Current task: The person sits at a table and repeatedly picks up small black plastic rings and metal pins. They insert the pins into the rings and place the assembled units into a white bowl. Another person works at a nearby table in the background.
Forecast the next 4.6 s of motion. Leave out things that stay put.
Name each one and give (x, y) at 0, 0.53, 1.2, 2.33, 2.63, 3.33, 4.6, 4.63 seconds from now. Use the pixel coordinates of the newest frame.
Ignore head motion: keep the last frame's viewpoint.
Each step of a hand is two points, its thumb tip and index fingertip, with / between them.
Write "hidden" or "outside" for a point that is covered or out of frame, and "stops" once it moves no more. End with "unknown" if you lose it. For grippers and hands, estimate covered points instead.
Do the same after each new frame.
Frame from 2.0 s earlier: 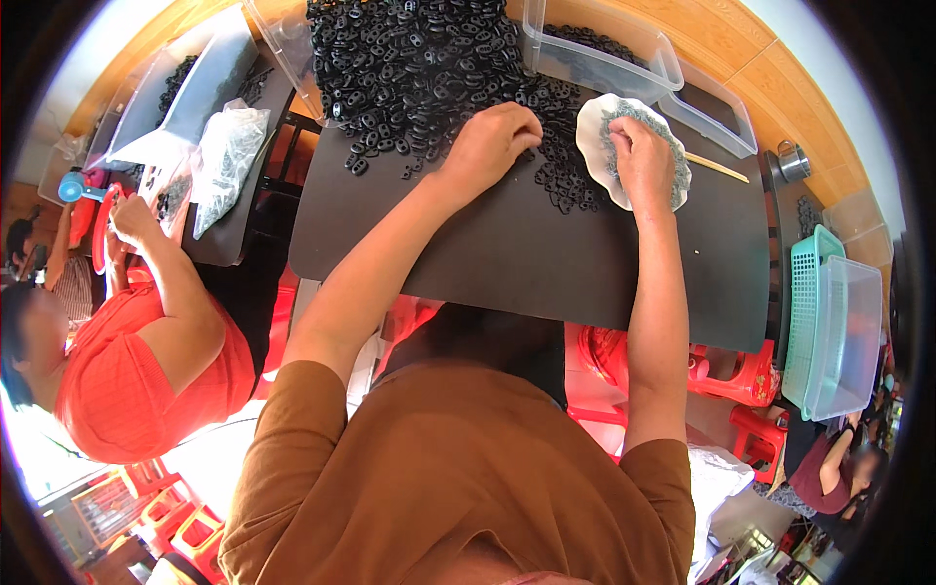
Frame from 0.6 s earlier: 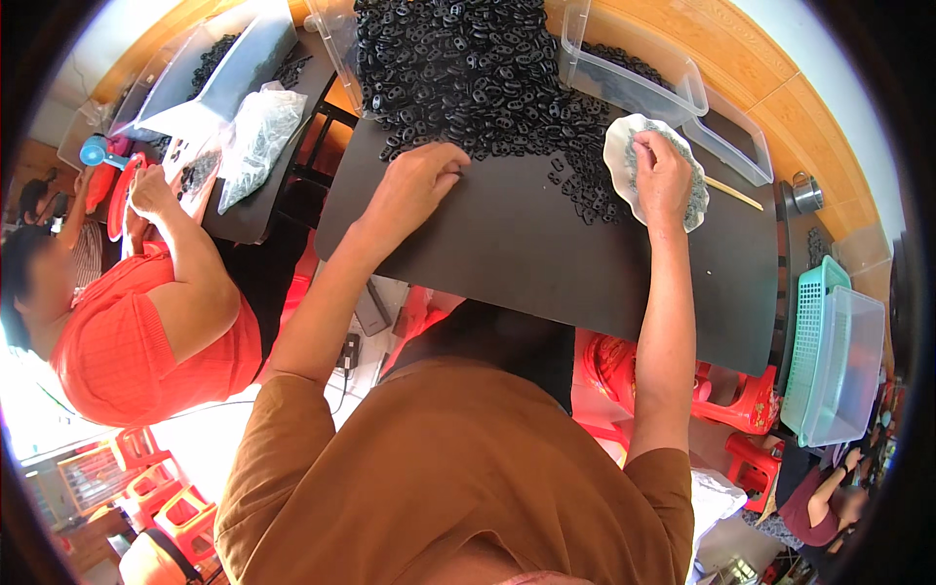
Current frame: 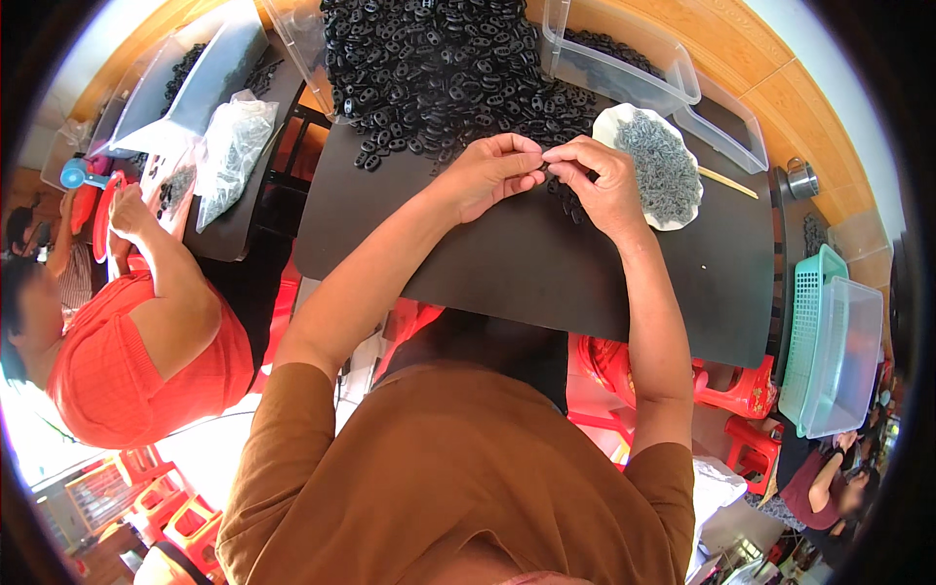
small black plastic insert: (546, 167) (543, 155) (546, 162) (544, 163) (548, 163) (546, 152) (497, 198) (498, 198)
left hand: (535, 154)/(538, 150) (542, 163)/(544, 161) (541, 167)/(539, 167) (539, 168)/(537, 173) (542, 167)/(540, 169) (542, 154)/(543, 160) (403, 170)/(410, 156) (403, 172)/(410, 158)
right hand: (554, 165)/(550, 154) (558, 154)/(558, 154) (556, 163)/(556, 160) (552, 166)/(550, 161) (557, 164)/(554, 157) (548, 151)/(549, 142) (503, 202)/(503, 190) (503, 202)/(502, 189)

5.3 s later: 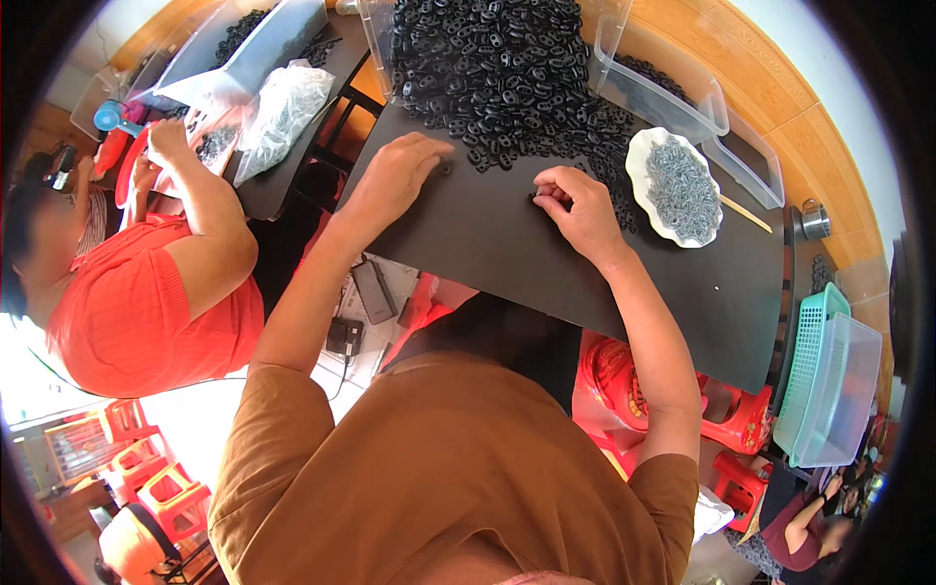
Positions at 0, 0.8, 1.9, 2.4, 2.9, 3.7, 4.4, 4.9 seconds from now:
black oval plastic ring: (445, 168) (528, 170) (542, 172) (545, 183) (542, 184) (541, 193) (546, 198) (547, 198)
left hand: (439, 160)/(447, 150) (519, 177)/(532, 160) (533, 177)/(539, 165) (538, 184)/(545, 175) (534, 183)/(539, 176) (530, 192)/(537, 184) (534, 197)/(539, 188) (536, 198)/(542, 188)
right hand: (540, 199)/(541, 183) (545, 190)/(551, 174) (547, 191)/(556, 173) (545, 195)/(555, 172) (542, 195)/(553, 176) (545, 203)/(554, 192) stops

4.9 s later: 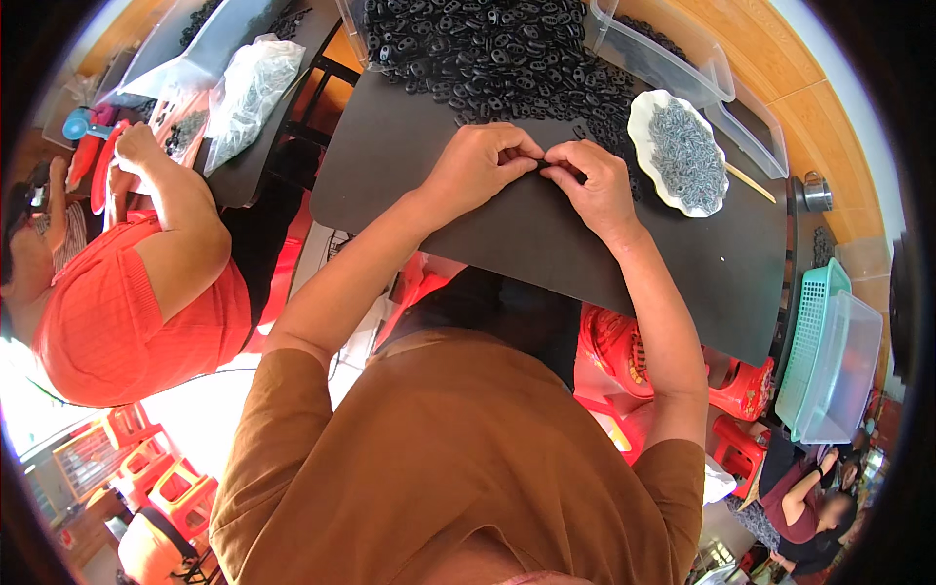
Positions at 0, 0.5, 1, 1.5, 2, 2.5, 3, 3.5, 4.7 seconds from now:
left hand: (532, 163)/(537, 153) (529, 165)/(533, 159) (530, 166)/(531, 161) (530, 167)/(542, 143) (535, 171)/(547, 154) (576, 149)/(579, 140) (569, 145)/(571, 150) (461, 124)/(461, 111) (626, 148)/(628, 142)
right hand: (547, 172)/(554, 159) (545, 169)/(550, 164) (548, 167)/(550, 165) (635, 108)/(637, 103) (647, 145)/(650, 136) (642, 136)/(646, 129) (576, 156)/(584, 147) (578, 154)/(579, 148) (688, 125)/(693, 119)

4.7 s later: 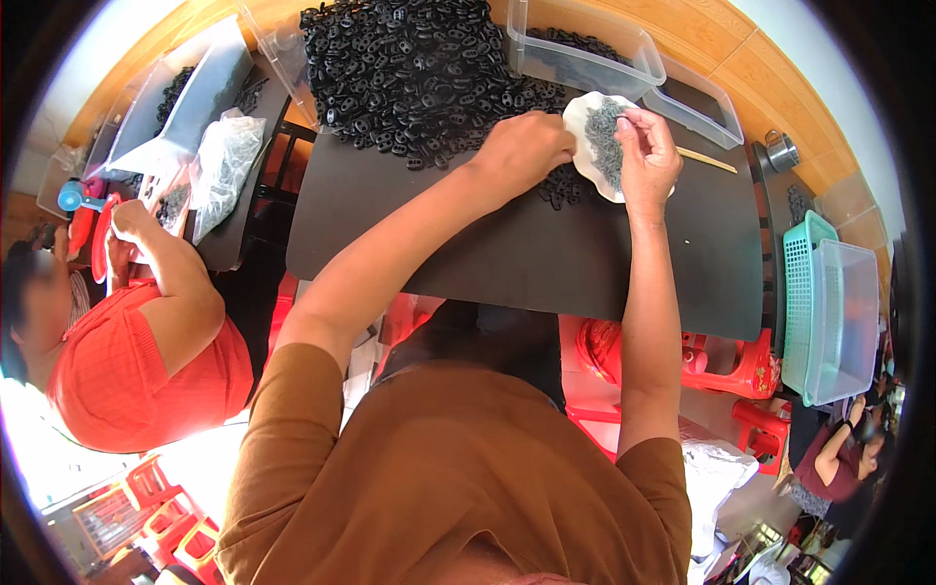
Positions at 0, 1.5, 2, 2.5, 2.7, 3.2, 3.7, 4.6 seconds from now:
left hand: (564, 158)/(566, 152) (532, 149)/(532, 149) (525, 150)/(527, 154) (522, 154)/(524, 158) (523, 157)/(524, 159) (525, 159)/(524, 159) (523, 164)/(520, 164) (519, 167)/(515, 153)
right hand: (621, 120)/(624, 112) (554, 150)/(553, 144) (545, 153)/(542, 150) (540, 157)/(542, 152) (539, 157)/(542, 148) (539, 156)/(542, 148) (534, 163)/(536, 158) (532, 167)/(528, 157)

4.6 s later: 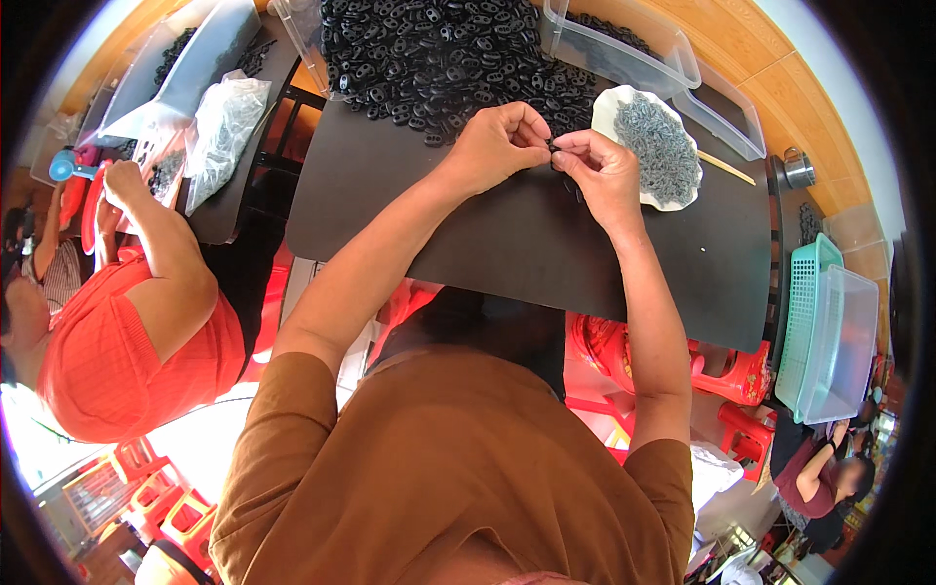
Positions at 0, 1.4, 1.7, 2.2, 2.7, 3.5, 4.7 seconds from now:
small black plastic insert: (553, 146) (557, 148) (557, 145) (556, 147) (575, 131) (579, 133) (542, 151)
small metal spring pin: hidden hidden hidden hidden (569, 131) (574, 134) (533, 149)
left hand: (544, 154)/(541, 138) (549, 143)/(548, 150) (551, 133)/(550, 144) (550, 143)/(545, 152) (527, 156)/(534, 141) (543, 173)/(551, 159) (485, 156)/(487, 139)
right hand: (557, 155)/(555, 145) (559, 148)/(560, 145) (565, 140)/(565, 138) (560, 144)/(558, 142) (580, 131)/(578, 119) (588, 131)/(587, 124) (544, 152)/(542, 145)

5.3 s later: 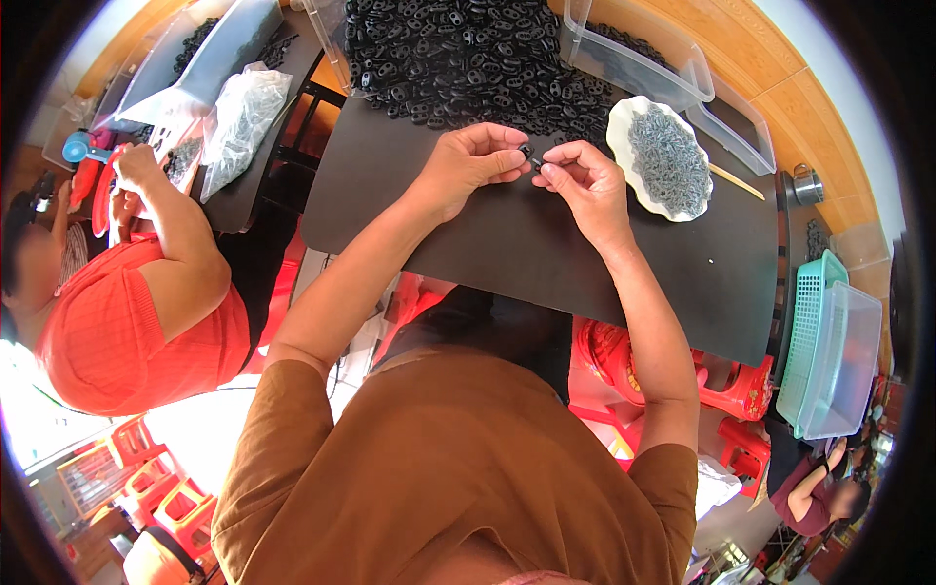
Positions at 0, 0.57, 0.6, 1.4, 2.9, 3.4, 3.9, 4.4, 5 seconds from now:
black oval plastic ring: (525, 151) (530, 152) (530, 153) (530, 169) (538, 178) (538, 181) (537, 183) hidden hidden
left hand: (516, 154)/(521, 141) (521, 157)/(524, 143) (521, 157)/(524, 143) (525, 171)/(526, 159) (528, 180)/(535, 170) (526, 182)/(530, 176) (528, 182)/(533, 175) (527, 175)/(530, 169) (599, 228)/(601, 213)
right hand: (545, 166)/(545, 160) (545, 167)/(545, 162) (545, 166)/(545, 161) (533, 178)/(540, 161) (545, 184)/(550, 179) (545, 185)/(552, 183) (548, 186)/(554, 186) (645, 61)/(653, 43) (645, 169)/(648, 163)

